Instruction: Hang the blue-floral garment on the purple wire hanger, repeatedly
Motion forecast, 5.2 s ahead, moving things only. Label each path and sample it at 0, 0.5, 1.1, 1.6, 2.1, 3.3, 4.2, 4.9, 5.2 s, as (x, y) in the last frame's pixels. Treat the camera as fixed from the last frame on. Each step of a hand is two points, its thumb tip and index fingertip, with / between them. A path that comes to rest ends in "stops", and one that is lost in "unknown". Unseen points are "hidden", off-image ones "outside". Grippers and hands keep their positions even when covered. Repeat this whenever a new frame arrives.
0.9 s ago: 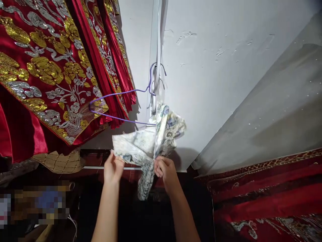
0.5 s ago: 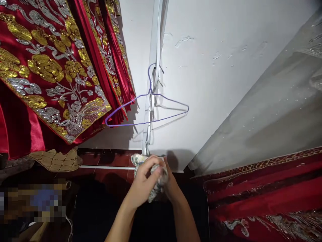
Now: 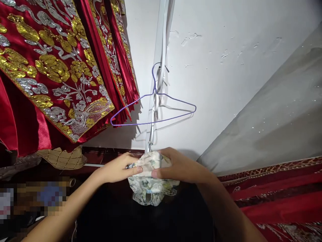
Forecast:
blue-floral garment: (152, 177) (142, 158) (150, 151) (163, 146) (156, 147) (149, 143) (145, 145) (152, 143) (151, 142)
purple wire hanger: (154, 108) (154, 108) (157, 108) (157, 104) (154, 105) (180, 106) (159, 110) (161, 108) (161, 108)
left hand: (142, 169)/(134, 175) (118, 148)/(112, 154) (121, 113)/(127, 107) (120, 104)/(119, 100) (125, 101)/(124, 105) (77, 119)/(88, 117) unknown
right hand: (154, 177)/(155, 172) (165, 123)/(165, 128) (187, 129)/(192, 111) (201, 119)/(200, 119) (219, 105)/(196, 108) (196, 127)/(207, 111) (188, 127)/(194, 106) (164, 137)/(167, 136) (152, 153)/(158, 167)

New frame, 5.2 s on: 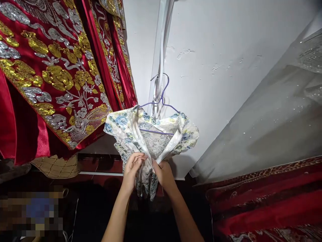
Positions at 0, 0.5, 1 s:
left hand: (144, 161)/(145, 158) (152, 166)/(151, 160) (142, 165)/(141, 161)
right hand: (151, 159)/(157, 174) (158, 149)/(157, 158) (153, 147)/(153, 151)

